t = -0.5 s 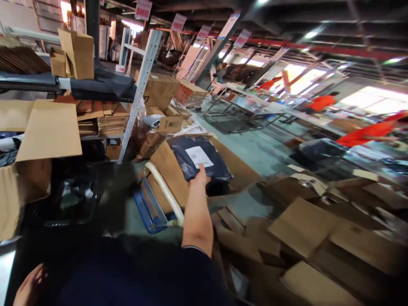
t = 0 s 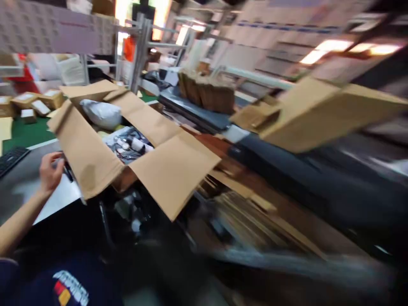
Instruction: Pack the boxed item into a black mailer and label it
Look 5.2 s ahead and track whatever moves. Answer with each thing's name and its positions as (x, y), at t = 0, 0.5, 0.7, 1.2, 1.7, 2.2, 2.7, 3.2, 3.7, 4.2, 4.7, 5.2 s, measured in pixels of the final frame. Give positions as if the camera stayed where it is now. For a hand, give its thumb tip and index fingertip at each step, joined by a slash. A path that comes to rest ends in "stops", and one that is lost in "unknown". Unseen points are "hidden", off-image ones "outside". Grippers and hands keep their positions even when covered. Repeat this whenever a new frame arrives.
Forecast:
small blue printed product box: hidden hidden hidden (97, 129) (97, 130) (97, 118) (91, 107) (12, 115) outside outside (12, 190) (20, 201)
large open cardboard carton: (124, 144) (126, 144) (120, 140) (123, 129) (125, 135) (126, 139) (127, 141) (99, 141) stops
left hand: (66, 162)/(63, 161) (125, 172)/(131, 165) (106, 144)/(109, 138) (90, 134)/(96, 138) (92, 137)/(96, 143) (91, 134)/(97, 137) (95, 130)/(94, 122) (42, 139)/(30, 125) outside (15, 183)/(7, 177) (25, 196)/(18, 191) (29, 207)/(26, 202)

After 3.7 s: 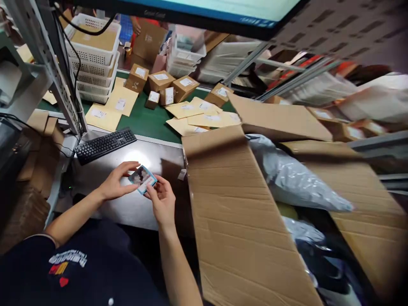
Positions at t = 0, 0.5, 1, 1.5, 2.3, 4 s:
small blue printed product box: (143, 179) (132, 186) (125, 192) (120, 198) (121, 202) (130, 183)
small white item: hidden hidden hidden hidden (110, 199) (120, 188)
left hand: (139, 186)/(142, 165) (134, 193)/(128, 176) (126, 198)/(122, 186) (121, 205)/(119, 195) (112, 196)/(112, 192) (120, 184)/(116, 187)
right hand: (147, 183)/(152, 176) (136, 191)/(138, 182) (127, 195)/(127, 188) (123, 201)/(122, 197) (127, 200)/(125, 195) (120, 192)/(120, 179)

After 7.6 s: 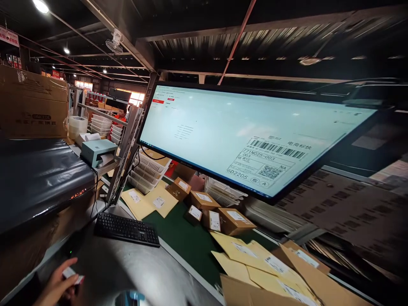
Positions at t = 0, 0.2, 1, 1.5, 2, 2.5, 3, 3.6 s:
small white item: (73, 276) (76, 278) (75, 265) hidden hidden hidden (124, 231) (134, 236)
left hand: (79, 270)/(77, 260) (82, 272)/(81, 261) (78, 268)/(79, 247) (94, 243)/(98, 228) (92, 244)/(98, 229) (94, 239)/(99, 226) unknown

